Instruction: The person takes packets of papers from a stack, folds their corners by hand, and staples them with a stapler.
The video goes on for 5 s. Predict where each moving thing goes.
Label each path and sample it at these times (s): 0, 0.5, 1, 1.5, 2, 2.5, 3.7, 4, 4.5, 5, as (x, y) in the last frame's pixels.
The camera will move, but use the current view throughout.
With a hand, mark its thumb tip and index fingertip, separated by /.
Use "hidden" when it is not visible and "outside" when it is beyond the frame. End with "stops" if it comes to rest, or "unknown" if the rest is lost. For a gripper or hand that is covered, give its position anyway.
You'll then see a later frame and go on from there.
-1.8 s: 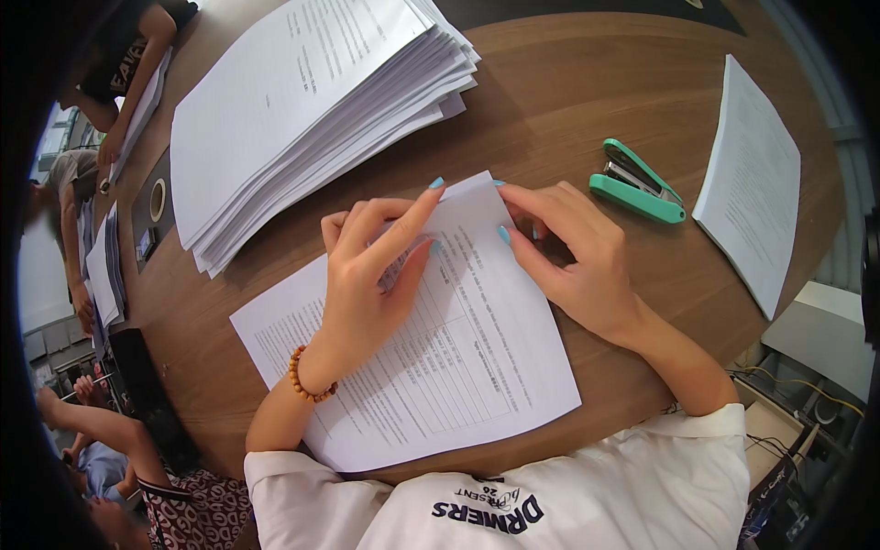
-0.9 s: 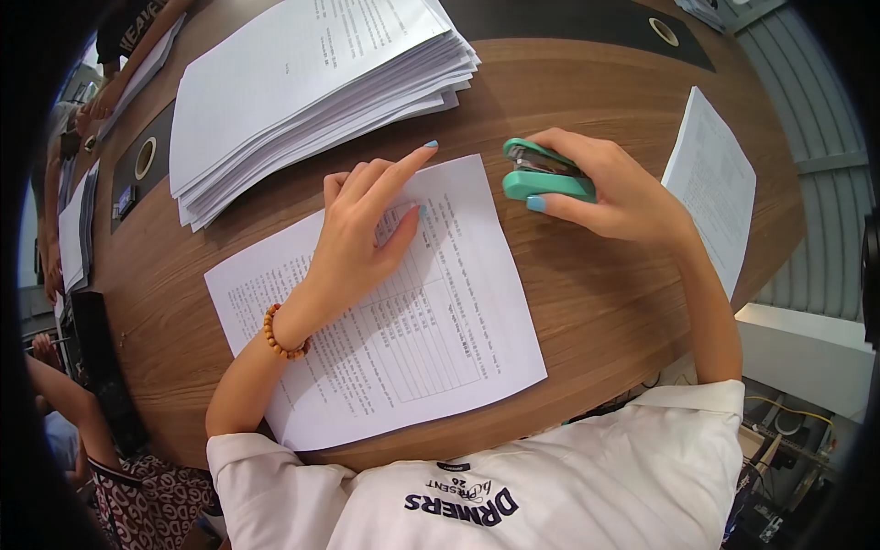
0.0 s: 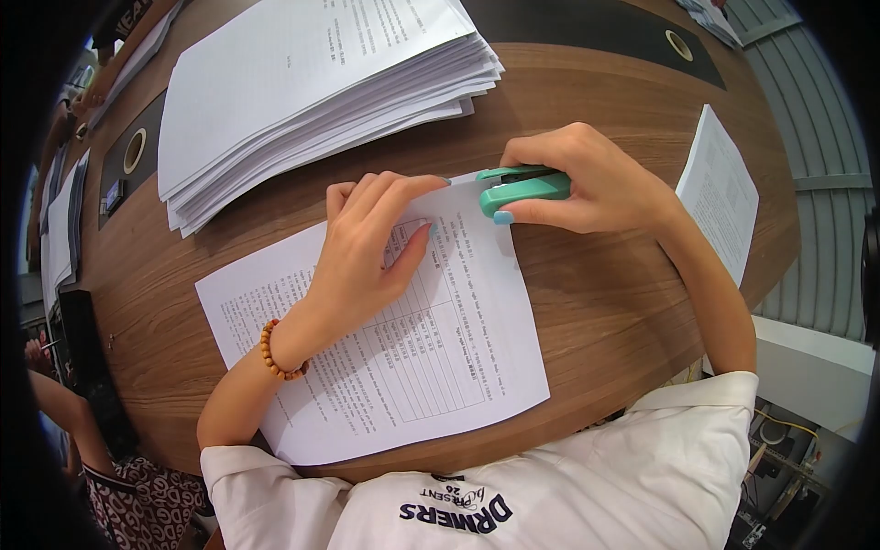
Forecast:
mint green stapler: (525, 190) (624, 144) (704, 226) (699, 247) (620, 222) (576, 222) (607, 227) stops
printed white paper packet: (382, 323) (383, 330) (350, 300) hidden (289, 46) (301, 59) stops
printed white paper packet: hidden hidden hidden (384, 351) (384, 351) (384, 351) (399, 330) (401, 329) stops
left hand: (422, 230)/(442, 194) (418, 231)/(432, 223) (270, 278)/(294, 229) unknown
right hand: (503, 219)/(517, 188) (632, 185)/(597, 138) (730, 239)/(687, 199) (727, 266)/(689, 225) (606, 244)/(621, 212) (549, 250)/(577, 194) (486, 269)/(484, 207) (486, 268)/(489, 196) stops

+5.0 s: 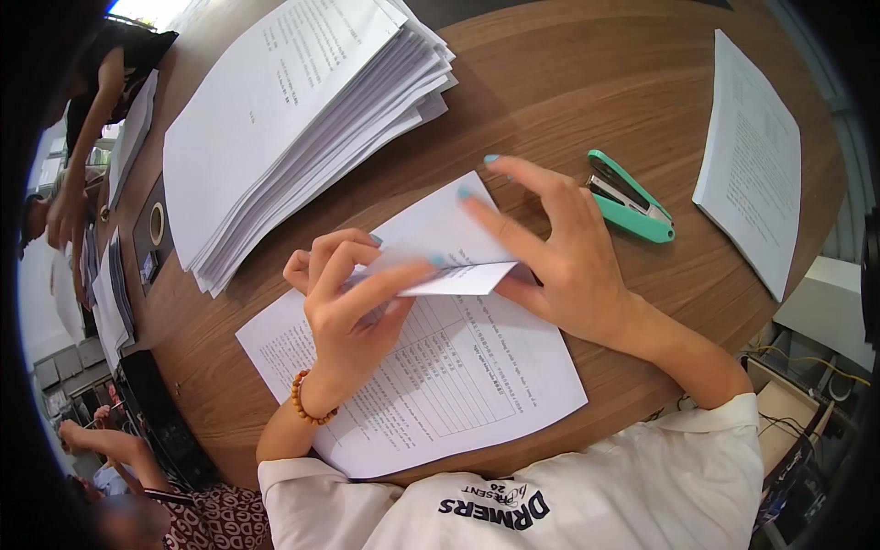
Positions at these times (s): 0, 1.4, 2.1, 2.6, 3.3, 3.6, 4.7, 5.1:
mint green stapler: (630, 202) (630, 202) (630, 202) (630, 202) (533, 206) (508, 207) (499, 200) (501, 209)
printed white paper packet: (415, 353) (417, 348) (420, 367) (414, 380) (384, 392) stops
left hand: (404, 293)/(422, 279) (406, 288)/(396, 261) (404, 281)/(408, 189) (418, 220)/(441, 173) (420, 229)/(442, 196) (423, 228)/(443, 199) stops
right hand: (493, 276)/(472, 203) (499, 279)/(482, 253) (500, 231)/(489, 172) (511, 228)/(500, 170) (526, 252)/(531, 190) (495, 252)/(538, 202) (497, 237)/(523, 190) (492, 236)/(524, 201)

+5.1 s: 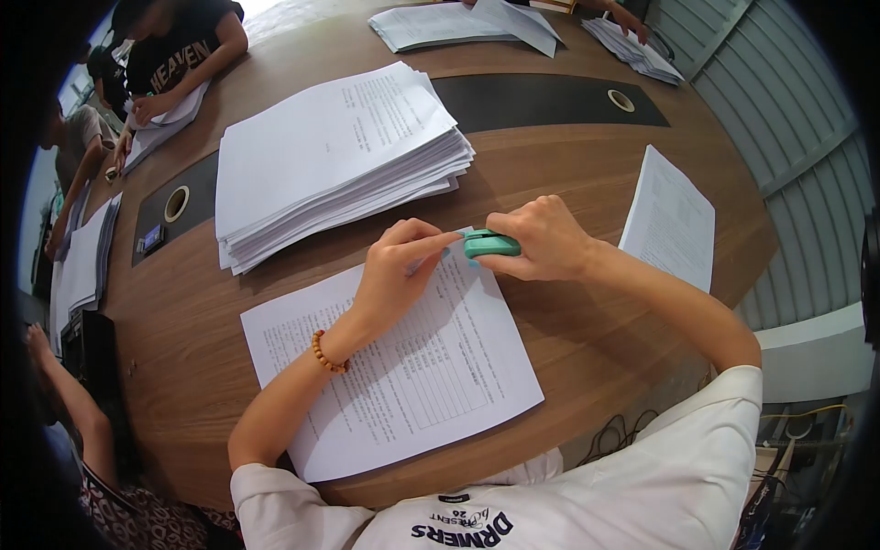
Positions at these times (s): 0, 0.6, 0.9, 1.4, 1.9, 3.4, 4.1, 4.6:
mint green stapler: (491, 243) (600, 247) (617, 254) (608, 273) (604, 306) (575, 262) stops
printed white paper packet: (395, 357) (383, 356) (235, 107) (329, 143) (331, 142) (328, 149) stops
left hand: (439, 255)/(459, 237) (347, 316)/(355, 293) (148, 83)/(145, 63) (325, 182)/(340, 162) (327, 189)/(341, 158) (425, 286)/(425, 244) (419, 298)/(426, 282) (419, 301)/(419, 279)
right hand: (482, 262)/(504, 243) (593, 242)/(578, 255) (625, 241)/(597, 253) (578, 298)/(594, 253) (571, 321)/(600, 266) (484, 291)/(494, 234) (475, 286)/(475, 236) (474, 296)/(467, 249)

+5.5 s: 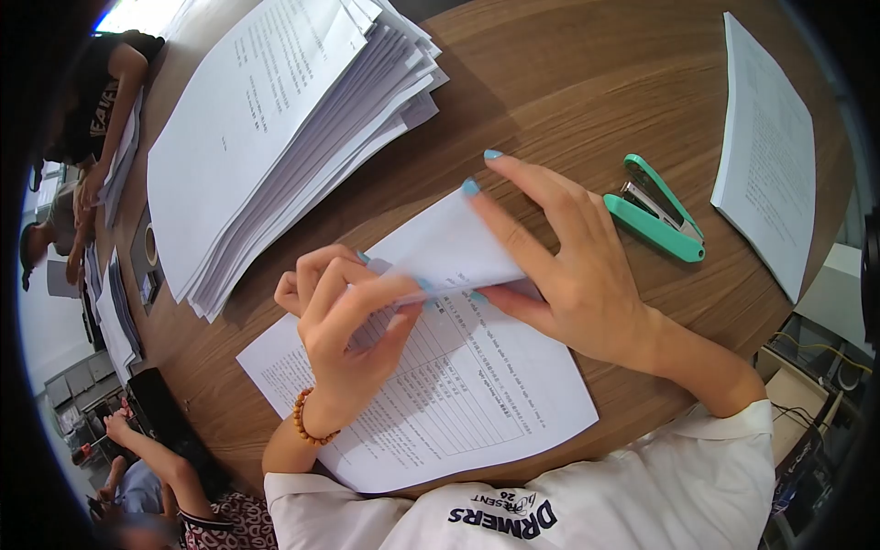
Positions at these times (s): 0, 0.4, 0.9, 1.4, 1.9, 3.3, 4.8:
mint green stapler: (656, 216) (656, 216) (656, 216) (656, 216) (656, 216) (516, 221) (768, 239)
printed white paper packet: (424, 364) (422, 367) (420, 364) (417, 361) (423, 383) (387, 392) (102, 164)
left hand: (417, 315)/(422, 296) (412, 310)/(418, 300) (410, 319)/(415, 300) (403, 310)/(409, 282) (409, 301)/(410, 221) (412, 304)/(410, 244) unknown
right hand: (503, 293)/(468, 219) (502, 296)/(464, 227) (503, 293)/(474, 246) (517, 300)/(503, 281) (505, 278)/(496, 218) (500, 279)/(525, 224) (772, 242)/(729, 199)

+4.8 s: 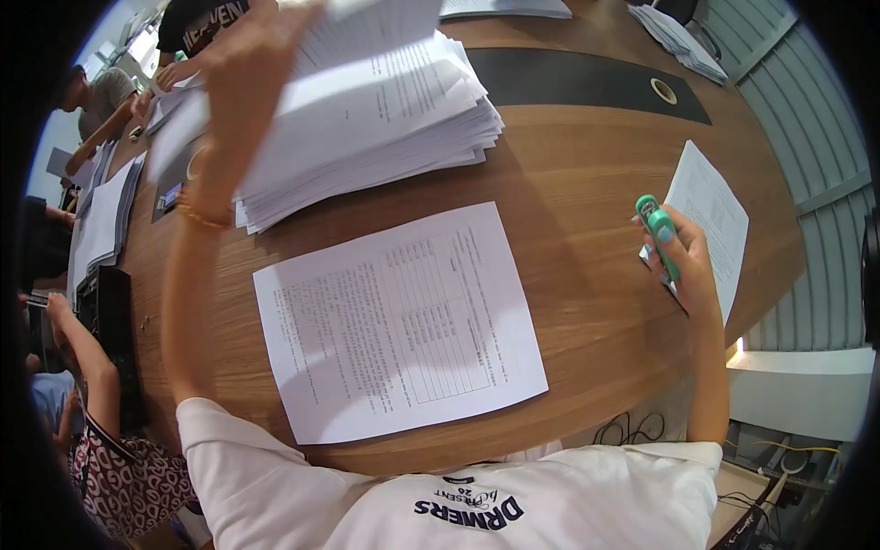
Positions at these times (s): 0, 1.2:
mint green stapler: (659, 235) (602, 246)
printed white paper packet: (309, 55) (364, 94)
left hand: (287, 27)/(297, 4) (460, 254)/(461, 206)
right hand: (657, 229)/(639, 225) (493, 267)/(505, 210)

